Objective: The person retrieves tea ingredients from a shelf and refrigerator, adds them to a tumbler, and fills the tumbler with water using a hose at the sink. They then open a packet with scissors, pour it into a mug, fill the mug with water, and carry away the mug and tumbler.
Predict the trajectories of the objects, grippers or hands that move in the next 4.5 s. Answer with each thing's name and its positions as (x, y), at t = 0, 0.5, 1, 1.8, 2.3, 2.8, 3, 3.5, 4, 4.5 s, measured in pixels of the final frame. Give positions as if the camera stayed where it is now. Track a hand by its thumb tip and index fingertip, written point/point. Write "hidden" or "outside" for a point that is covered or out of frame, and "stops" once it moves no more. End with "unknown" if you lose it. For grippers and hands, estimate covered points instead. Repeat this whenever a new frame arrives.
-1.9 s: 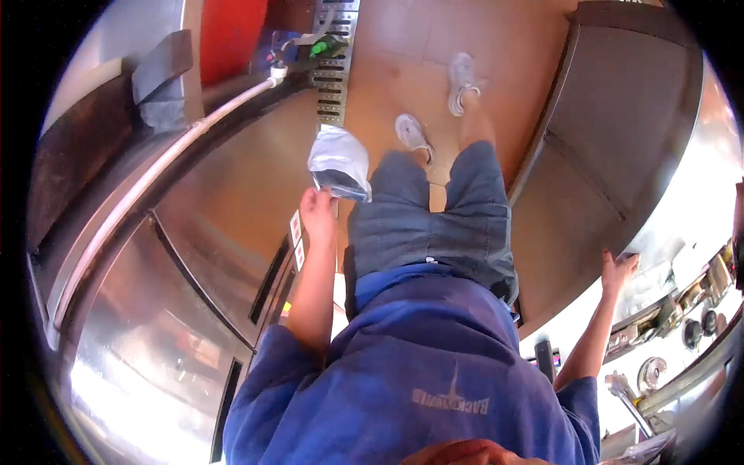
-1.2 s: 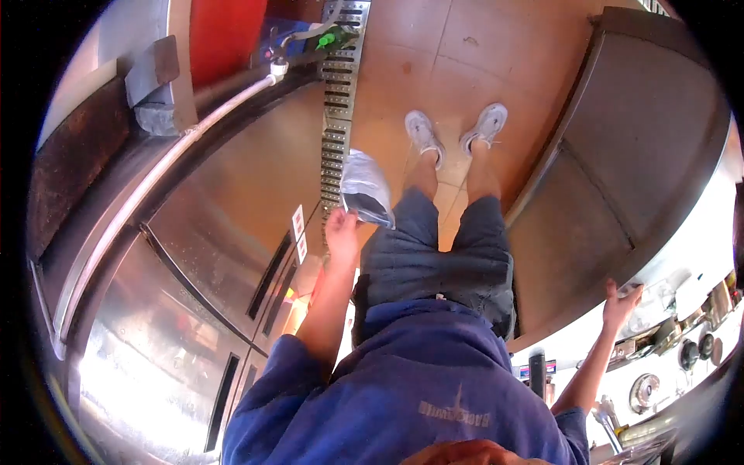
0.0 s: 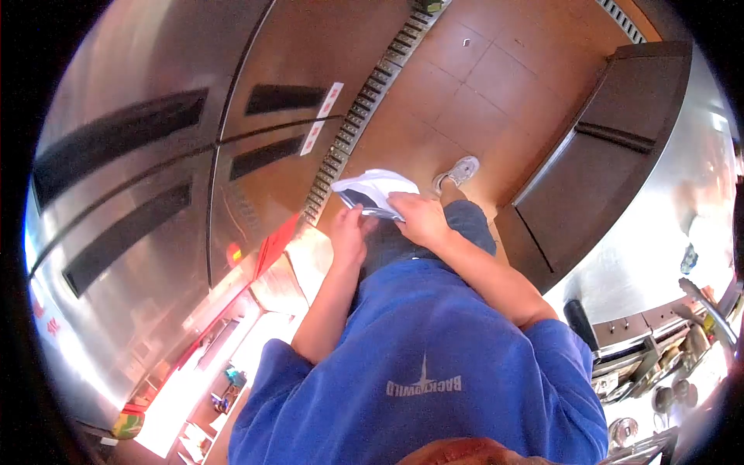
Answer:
silver-white foil tea pouch: (374, 193) (298, 307) (284, 361) (276, 373) (253, 375) (240, 375) (231, 374) (213, 368) (209, 366) (195, 376)
red-framed glass refrigerator door: (238, 285) (238, 285) (238, 285) (238, 285) (238, 285) (238, 285) (238, 285) (238, 285) (139, 242) (196, 290)
left hand: (358, 204)/(363, 204) (281, 306)/(279, 304) (282, 363)/(279, 361) (275, 373)/(273, 372) (254, 375)/(252, 375) (240, 375)/(239, 375) (233, 376)/(232, 376) (218, 367)/(217, 365) (208, 371)/(207, 368) (203, 380)/(197, 376)
right hand: (397, 219)/(391, 200) (313, 315)/(308, 310) (288, 361)/(286, 358) (278, 372)/(275, 370) (254, 375)/(252, 373) (239, 372)/(238, 369) (229, 369)/(228, 367) (204, 369)/(202, 367) (194, 359)/(192, 355) (246, 390)/(237, 389)

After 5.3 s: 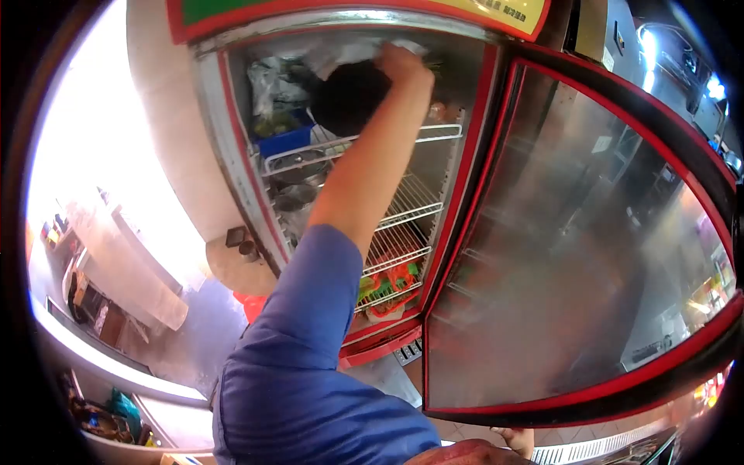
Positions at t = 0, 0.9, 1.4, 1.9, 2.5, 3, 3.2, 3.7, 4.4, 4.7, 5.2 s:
red-framed glass refrigerator door: (575, 244) (557, 250) (313, 217) (313, 217) hidden hidden hidden hidden hidden hidden hidden
black steel tumbler: (648, 352) (648, 352) (648, 352) (648, 352) (648, 352) (644, 350) (657, 353) (691, 385) (707, 383) hidden (713, 364)
left hand: (387, 43)/(392, 44) (433, 129)/(446, 134) (331, 383)/(337, 385) (399, 384)/(398, 388) (636, 352)/(634, 345) (645, 357)/(643, 345) (658, 359)/(657, 348) (690, 391)/(692, 385) (706, 384)/(708, 380) (707, 384)/(709, 380) (712, 367)/(713, 363)
right hand: (490, 431)/(499, 417) (467, 429)/(474, 419) (415, 443)/(403, 426) outside outside (616, 457)/(615, 457) (620, 452)/(619, 452) (670, 421)/(669, 422) (707, 382)/(707, 383) unknown

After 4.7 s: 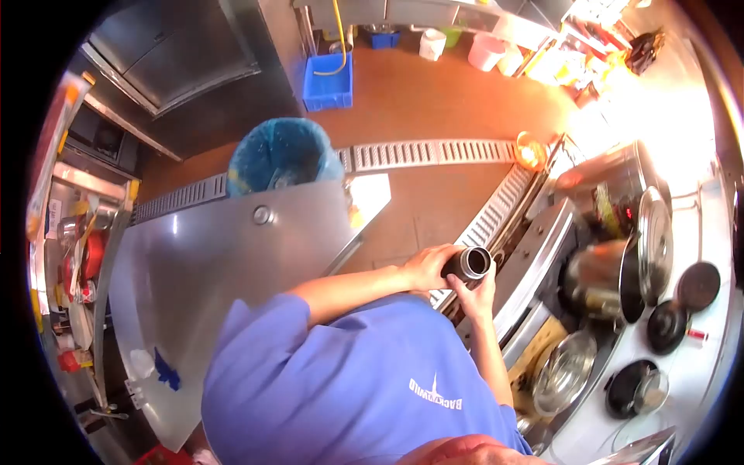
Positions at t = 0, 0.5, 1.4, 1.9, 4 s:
black steel tumbler: (467, 264) (486, 113) outside outside outside
left hand: (453, 283)/(465, 250) (492, 125)/(483, 105) outside outside outside
right hand: (451, 276)/(476, 256) (488, 118)/(491, 100) outside outside outside

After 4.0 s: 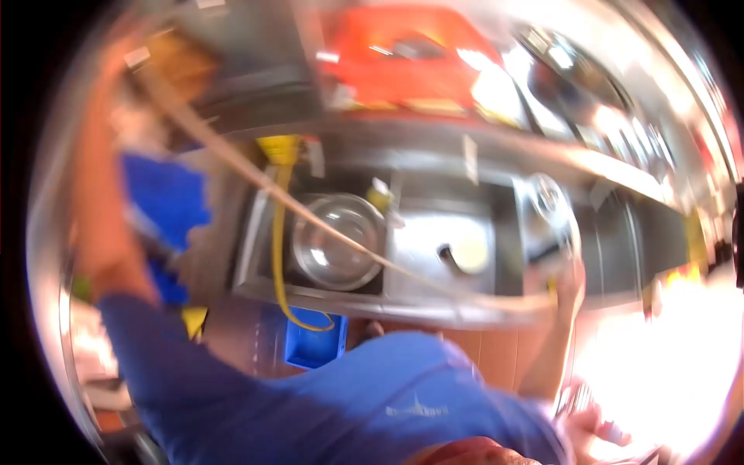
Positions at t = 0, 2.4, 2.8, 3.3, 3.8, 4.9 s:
long white water hose: (374, 256) (384, 267) (380, 272) (380, 264) (378, 266) (367, 286)
left hand: (154, 15)/(151, 17) (155, 451)/(134, 435) (126, 100)/(119, 102) (187, 154)/(186, 143) (471, 305)/(475, 292) (473, 337)/(474, 331)
right hand: (565, 275)/(573, 260) (588, 273)/(587, 273) stops

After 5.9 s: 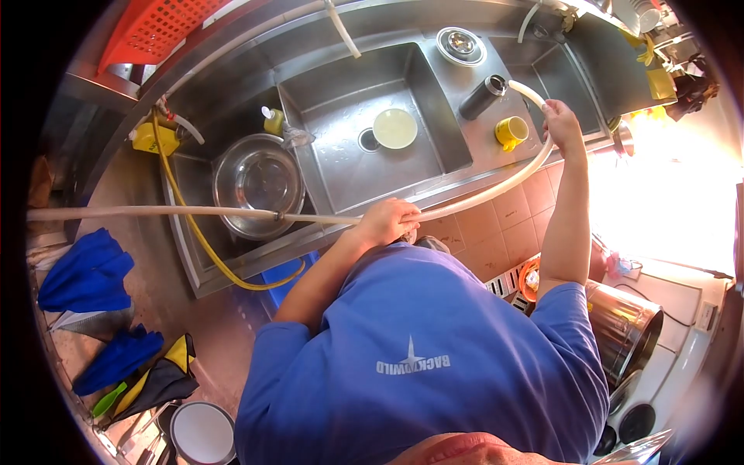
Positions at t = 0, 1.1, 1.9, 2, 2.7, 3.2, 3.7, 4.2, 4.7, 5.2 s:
black steel tumbler: (482, 98) (482, 98) (482, 98) (482, 98) (482, 98) (482, 98) (482, 98) (484, 97) (471, 104) (419, 149)
long white water hose: (291, 217) (295, 210) (288, 192) (279, 188) (236, 174) (291, 164) (281, 157) stops
left hand: (418, 227)/(417, 217) (411, 218)/(410, 209) (342, 200)/(338, 186) (246, 186)/(243, 174) unknown
right hand: (545, 106)/(544, 104) (538, 109)/(540, 107) (526, 118)/(533, 113) (525, 125)/(533, 117) (405, 137)/(412, 124) (421, 151)/(430, 149) (471, 132)/(479, 126) (476, 104)/(501, 91) (465, 112)/(478, 92) (416, 170)/(426, 135)

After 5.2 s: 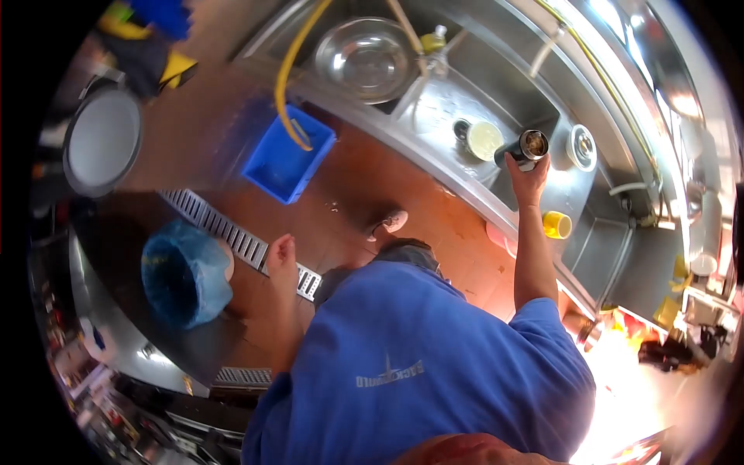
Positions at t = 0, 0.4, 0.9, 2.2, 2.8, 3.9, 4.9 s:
black steel tumbler: (522, 150) (254, 238) (179, 402) (144, 374) stops
round tumbler lid: (149, 351) (149, 351) (149, 351) (136, 387) stops
small yellow packet: (187, 384) (187, 384) (187, 384) (187, 384) (187, 384) (187, 384) (198, 441)
left hand: (290, 242)/(289, 237) (235, 333)/(217, 324) (188, 398)/(181, 407) (148, 375)/(144, 378) (150, 375)/(145, 377) (182, 394)/(185, 394) (196, 442)/(195, 444)
right hand: (508, 157)/(537, 147) (250, 261)/(247, 223) (188, 410)/(171, 405) (137, 388)/(135, 394) (137, 389)/(128, 378) (159, 381)/(155, 375) (191, 439)/(189, 439)

